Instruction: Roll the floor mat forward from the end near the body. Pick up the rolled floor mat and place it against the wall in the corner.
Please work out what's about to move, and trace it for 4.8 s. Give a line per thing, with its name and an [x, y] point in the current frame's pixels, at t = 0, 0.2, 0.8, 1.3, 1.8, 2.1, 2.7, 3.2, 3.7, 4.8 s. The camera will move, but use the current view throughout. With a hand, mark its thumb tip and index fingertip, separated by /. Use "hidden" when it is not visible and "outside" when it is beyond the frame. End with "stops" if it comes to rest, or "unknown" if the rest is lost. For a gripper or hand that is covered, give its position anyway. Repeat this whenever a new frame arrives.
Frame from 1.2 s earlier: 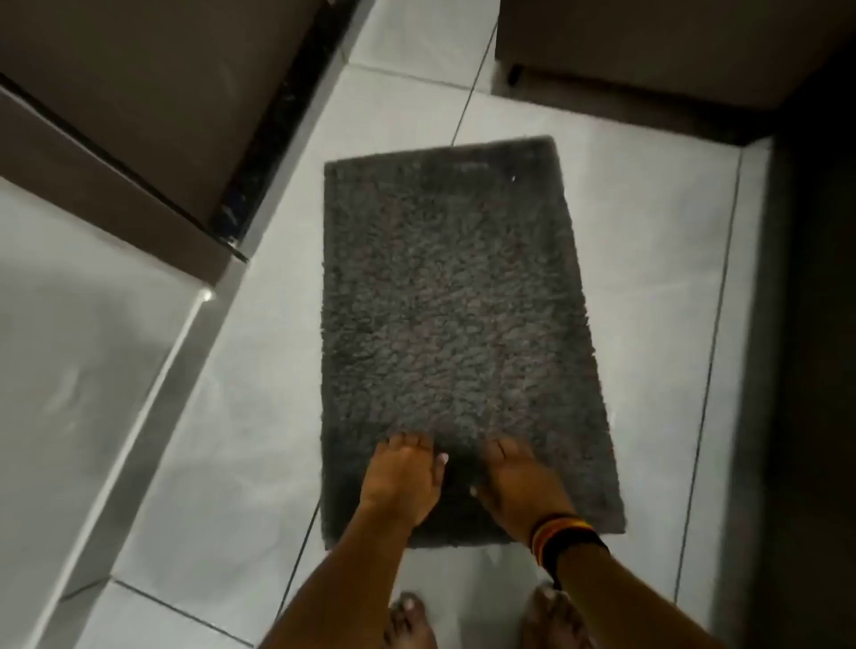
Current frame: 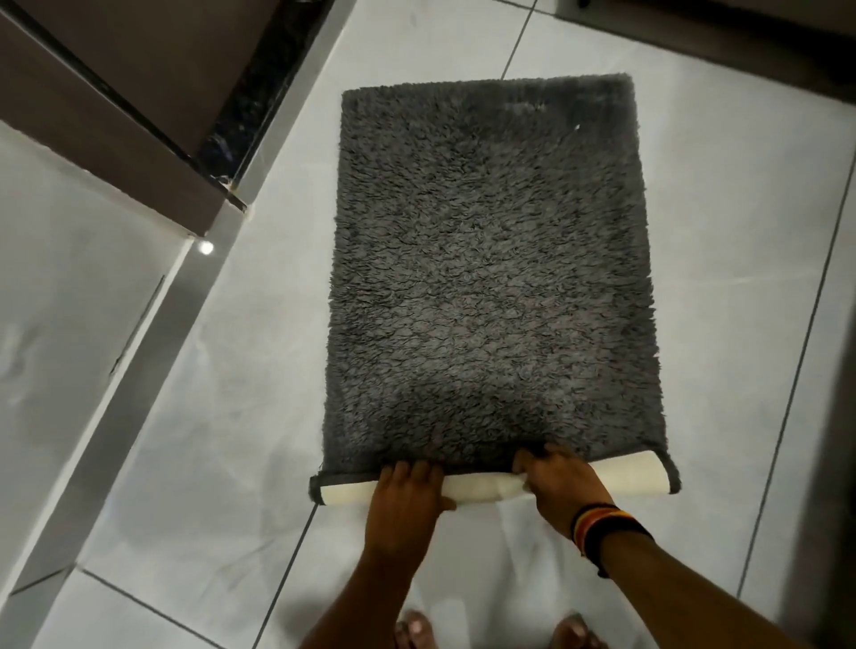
gray shaggy floor mat: [492, 294] [488, 288] [492, 278] [497, 250] [501, 204] [500, 183] [493, 132] [495, 102] [493, 57] outside
left hand: [454, 518]/[439, 485] [452, 490]/[433, 460] [450, 441]/[424, 435] [463, 430]/[469, 379] [483, 382]/[467, 328] [476, 314]/[457, 269] [483, 192]/[468, 160] [480, 117]/[466, 94] [536, 47]/[511, 29] outside
right hand: [536, 481]/[517, 464] [529, 464]/[516, 453] [520, 452]/[525, 436] [532, 488]/[528, 420] [522, 362]/[537, 303] [506, 330]/[529, 275] [499, 243]/[529, 203] [509, 167]/[532, 135] [552, 56]/[575, 30] outside

